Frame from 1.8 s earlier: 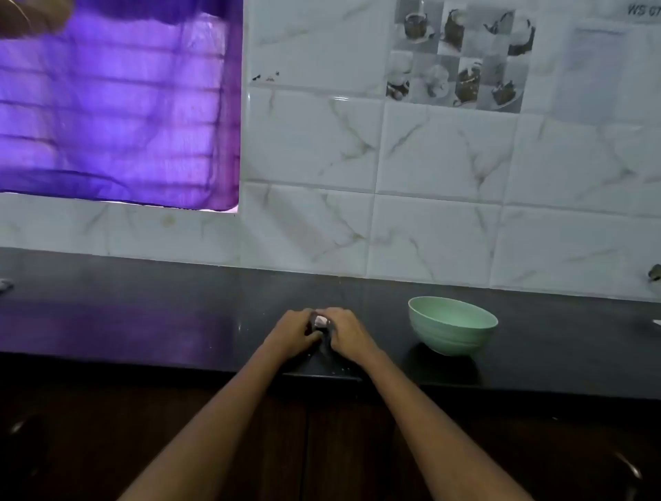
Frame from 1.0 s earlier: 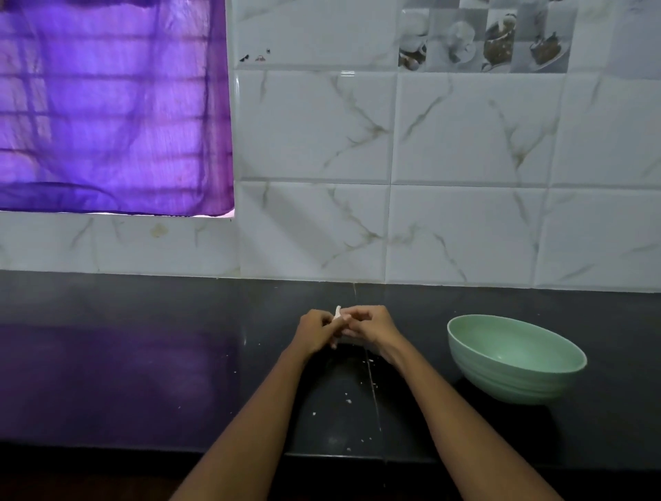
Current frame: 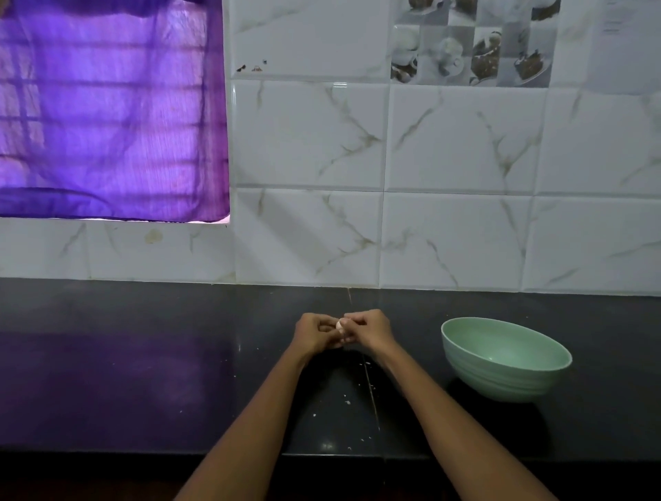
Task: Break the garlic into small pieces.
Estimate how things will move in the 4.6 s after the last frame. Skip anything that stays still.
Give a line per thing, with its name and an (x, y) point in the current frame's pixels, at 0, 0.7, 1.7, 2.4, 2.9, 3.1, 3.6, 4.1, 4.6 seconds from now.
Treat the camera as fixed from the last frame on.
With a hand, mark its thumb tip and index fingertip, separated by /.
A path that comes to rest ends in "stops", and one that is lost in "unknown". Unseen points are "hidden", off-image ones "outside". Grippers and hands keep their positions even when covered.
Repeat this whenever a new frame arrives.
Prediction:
white garlic bulb: (340, 329) (338, 333) (336, 329) (333, 334) (338, 334) (336, 336) (334, 335) (338, 333) (324, 312)
left hand: (343, 332)/(344, 327) (341, 323)/(347, 327) (335, 322)/(343, 332) (334, 337)/(339, 336) (339, 326)/(346, 336) (338, 331)/(345, 337) (330, 335)/(345, 332) (334, 338)/(349, 332) (325, 317)/(324, 307)
right hand: (342, 322)/(340, 324) (343, 321)/(331, 321) (340, 324)/(333, 316) (330, 322)/(331, 324) (336, 325)/(334, 331) (339, 325)/(335, 330) (337, 325)/(331, 318) (342, 326)/(335, 324) (341, 307)/(342, 319)

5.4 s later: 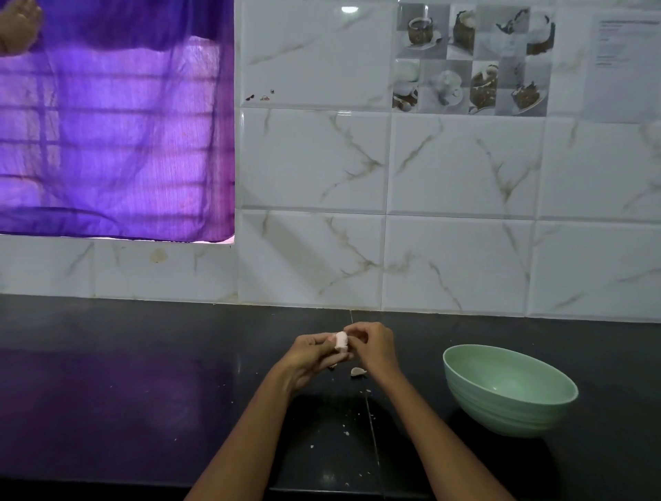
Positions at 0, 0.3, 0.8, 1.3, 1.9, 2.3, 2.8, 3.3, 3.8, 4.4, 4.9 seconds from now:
white garlic bulb: (341, 341) (335, 334) (329, 335) (339, 338) (325, 341) (338, 329) (332, 327) (344, 329) (334, 330) stops
left hand: (338, 340)/(349, 341) (334, 339)/(341, 335) (331, 334)/(337, 334) (344, 340)/(349, 345) (321, 330)/(327, 338) (335, 333)/(341, 331) (332, 334)/(334, 332) (341, 317)/(350, 332) (336, 332)/(343, 334) (332, 327)/(340, 338) (336, 329)/(343, 342)
right hand: (346, 337)/(342, 332) (336, 334)/(335, 340) (334, 337)/(330, 333) (347, 333)/(340, 343) (351, 344)/(344, 348) (339, 332)/(336, 331) (333, 330)/(332, 329) (350, 329)/(338, 326) (338, 331)/(333, 332) (329, 324)/(329, 339) (335, 325)/(336, 342)

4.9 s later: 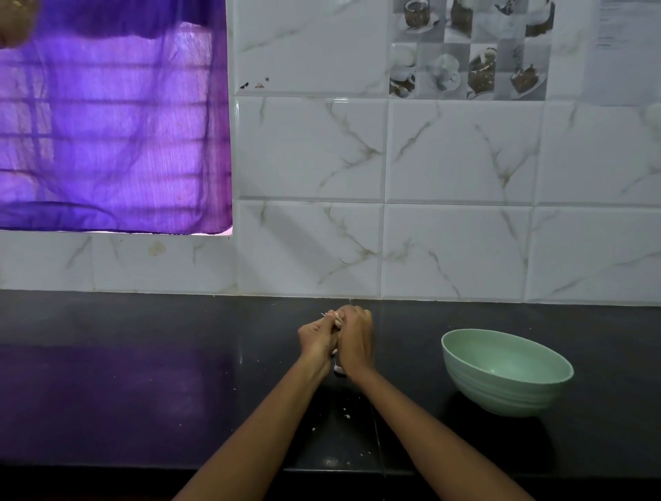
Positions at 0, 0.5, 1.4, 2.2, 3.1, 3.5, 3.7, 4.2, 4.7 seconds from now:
left hand: (336, 316)/(344, 328) (325, 312)/(325, 317) (342, 321)/(342, 322) (337, 317)/(343, 319) (314, 314)/(321, 313) (334, 312)/(342, 320) (337, 314)/(341, 320) (333, 315)/(334, 317) (330, 318)/(334, 318)
right hand: (335, 312)/(337, 328) (353, 312)/(347, 315) (349, 319)/(341, 322) (341, 320)/(337, 323) (336, 343)/(339, 334) (337, 318)/(342, 318) (337, 321)/(340, 323) (335, 318)/(335, 315) (333, 327)/(331, 314)

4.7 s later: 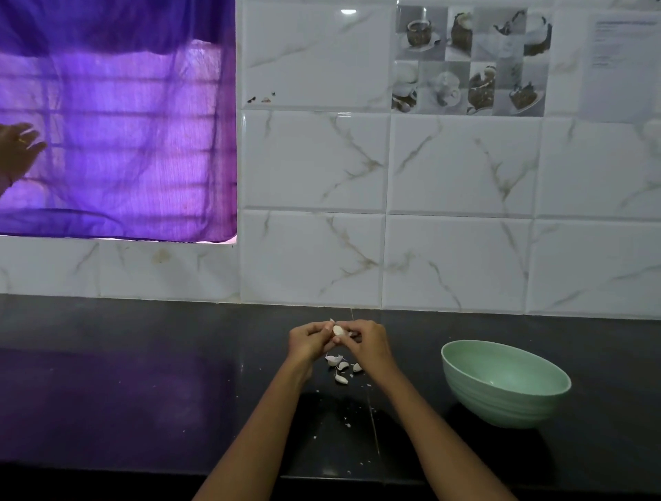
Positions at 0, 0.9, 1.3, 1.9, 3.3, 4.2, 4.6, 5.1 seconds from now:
left hand: (332, 327)/(336, 328) (345, 326)/(353, 333) (343, 333)/(353, 341) (339, 327)/(346, 330) (332, 327)/(339, 331) (346, 331)/(346, 331) (345, 336)/(340, 329) (329, 330)/(334, 327)
right hand: (334, 337)/(333, 323) (349, 323)/(349, 321) (335, 332)/(339, 327) (342, 332)/(341, 329) (365, 320)/(359, 326) (347, 326)/(347, 324) (343, 327)/(341, 329) (365, 323)/(353, 323)

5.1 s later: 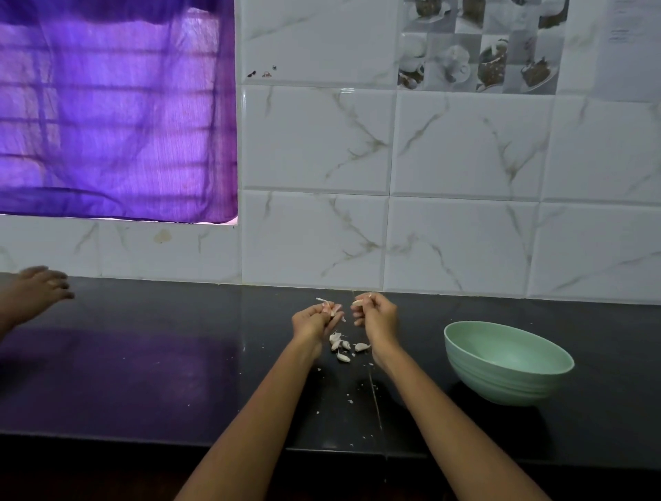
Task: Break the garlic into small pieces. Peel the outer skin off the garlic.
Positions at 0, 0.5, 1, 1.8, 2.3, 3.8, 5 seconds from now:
left hand: (331, 310)/(336, 308) (326, 311)/(324, 309) (324, 323)/(324, 313) (346, 357)/(342, 340) (355, 346)/(348, 338) (356, 358)/(348, 332) (325, 321)/(330, 314)
right hand: (367, 304)/(355, 303) (354, 321)/(347, 324) (367, 332)/(359, 328) (373, 331)/(365, 327) (363, 339)/(360, 340) (363, 343)/(366, 340) (353, 346)/(348, 344)

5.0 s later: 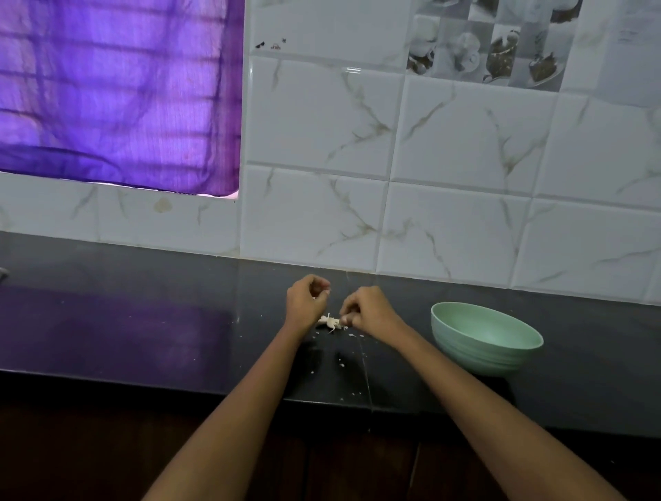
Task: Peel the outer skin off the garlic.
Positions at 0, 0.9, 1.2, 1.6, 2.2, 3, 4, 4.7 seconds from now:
garlic clove: (344, 321) (345, 280) (341, 278) (337, 282) (343, 289) (343, 289) (337, 294) (338, 296)
left hand: (322, 293)/(327, 287) (345, 283)/(352, 272) (339, 281)/(344, 276) (339, 285)/(342, 288) (343, 294)/(342, 297) (341, 288)/(345, 285) (337, 288)/(340, 295) (340, 300)/(336, 296)
right hand: (347, 317)/(342, 315) (340, 279)/(342, 284) (338, 274)/(335, 284) (343, 286)/(338, 278) (343, 294)/(346, 286) (343, 293)/(346, 283) (334, 286)/(337, 298) (341, 297)/(337, 298)

